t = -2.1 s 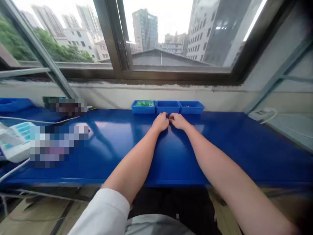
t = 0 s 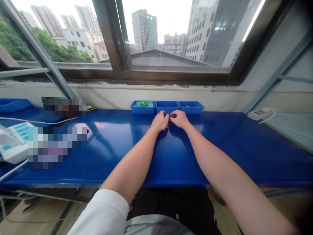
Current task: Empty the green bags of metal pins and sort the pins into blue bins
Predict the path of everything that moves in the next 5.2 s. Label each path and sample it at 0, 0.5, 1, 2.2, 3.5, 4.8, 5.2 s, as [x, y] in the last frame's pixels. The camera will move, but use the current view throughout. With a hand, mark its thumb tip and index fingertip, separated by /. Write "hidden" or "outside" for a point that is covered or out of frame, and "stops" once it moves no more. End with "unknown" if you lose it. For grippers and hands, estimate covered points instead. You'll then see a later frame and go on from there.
left hand: [168, 114]/[166, 113] [170, 114]/[167, 113] [168, 115]/[168, 117] [166, 114]/[165, 111] [165, 118]/[165, 114] [170, 116]/[171, 118] [168, 116]/[171, 114]
right hand: [170, 118]/[170, 118] [168, 121]/[169, 122] [169, 118]/[168, 120] [178, 110]/[177, 108] [182, 114]/[183, 105] [171, 118]/[169, 119] [170, 113]/[172, 119]

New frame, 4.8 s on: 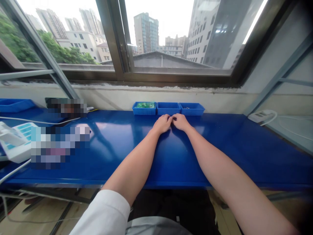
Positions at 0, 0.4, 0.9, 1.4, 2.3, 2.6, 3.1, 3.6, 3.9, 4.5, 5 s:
thin metal pin: hidden [171, 116] [172, 115] [177, 107] hidden hidden hidden hidden hidden hidden hidden
thin metal pin: hidden hidden hidden hidden hidden hidden hidden [170, 116] [170, 117] [179, 106] hidden
left hand: [171, 117]/[172, 119] [169, 118]/[172, 115] [169, 117]/[170, 117] [169, 115]/[165, 111] [162, 110]/[163, 112] [162, 108]/[164, 114] [168, 116]/[169, 118] [169, 118]/[170, 119] [169, 117]/[169, 119] [167, 119]/[168, 117] [168, 119]/[168, 118]
right hand: [172, 119]/[170, 121] [171, 115]/[173, 121] [171, 114]/[173, 116] [175, 112]/[176, 108] [172, 119]/[169, 117] [171, 122]/[167, 119] [170, 121]/[169, 123] [171, 116]/[170, 118] [171, 115]/[172, 117] [177, 115]/[177, 107] [174, 118]/[177, 106]

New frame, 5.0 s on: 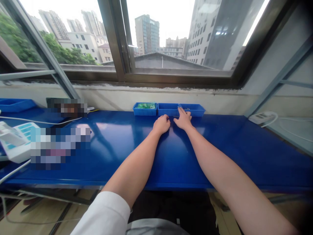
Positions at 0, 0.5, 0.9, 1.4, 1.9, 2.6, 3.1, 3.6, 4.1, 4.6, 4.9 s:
pile of metal pins: [170, 125] [167, 127] [162, 125] [165, 127] [172, 125] stops
left hand: [168, 120]/[169, 118] [166, 113]/[167, 117] [156, 108]/[161, 112] [164, 113]/[167, 116] [170, 118]/[173, 121] [170, 115]/[172, 115] [168, 115]/[170, 117] [174, 119]/[170, 115] [167, 114]/[167, 114] stops
right hand: [174, 119]/[177, 107] [171, 118]/[172, 108] [158, 132]/[156, 118] [159, 132]/[158, 129] [169, 124]/[166, 124] [171, 116]/[168, 117] [171, 114]/[172, 115] [184, 112]/[186, 106] [179, 115]/[179, 112] [172, 133]/[170, 131] [171, 134]/[170, 133]

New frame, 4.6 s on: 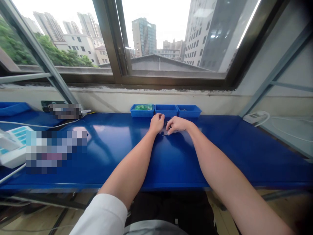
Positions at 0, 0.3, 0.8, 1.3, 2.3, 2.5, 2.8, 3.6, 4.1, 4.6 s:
thin metal pin: [166, 135] [165, 134] [165, 130] [165, 128] [173, 112] hidden hidden hidden hidden hidden
right hand: [169, 134]/[167, 132] [168, 135]/[167, 134] [166, 131]/[166, 131] [164, 127]/[165, 129] [174, 115]/[173, 112] [174, 116]/[175, 110] [172, 120]/[174, 109] [171, 117]/[172, 119] [176, 121]/[176, 120] [176, 121]/[176, 121]

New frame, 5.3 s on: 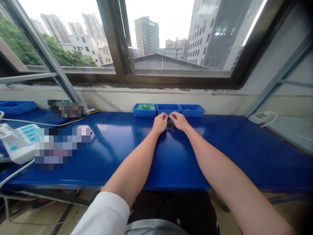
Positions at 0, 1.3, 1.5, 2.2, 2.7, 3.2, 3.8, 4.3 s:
thin metal pin: hidden hidden hidden hidden hidden [172, 116] [172, 116] [180, 111]
left hand: [166, 116]/[168, 119] [166, 118]/[166, 116] [167, 119]/[166, 116] [178, 131]/[174, 121] [176, 130]/[172, 117] [172, 123]/[171, 116] [167, 118]/[168, 117] [164, 118]/[165, 115]
right hand: [170, 116]/[169, 118] [170, 120]/[175, 109] [171, 118]/[175, 108] [172, 121]/[172, 122] [171, 122]/[171, 122] [172, 115]/[172, 120] [173, 115]/[173, 115] [182, 113]/[181, 110]

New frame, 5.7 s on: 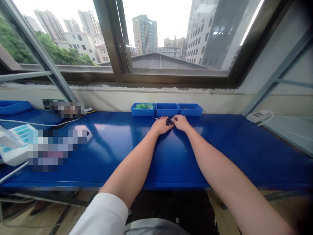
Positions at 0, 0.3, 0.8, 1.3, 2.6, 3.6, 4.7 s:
thin metal pin: hidden [172, 116] [172, 116] [178, 111] hidden hidden hidden
left hand: [173, 125]/[170, 118] [169, 118]/[170, 118] [166, 117]/[168, 119] [167, 118]/[165, 114] [165, 120]/[166, 117] [168, 121]/[167, 116] [168, 119]/[168, 117]
right hand: [172, 120]/[172, 121] [173, 113]/[174, 121] [173, 115]/[173, 115] [180, 112]/[179, 109] [173, 121]/[174, 122] [173, 119]/[173, 122] [176, 113]/[175, 113]

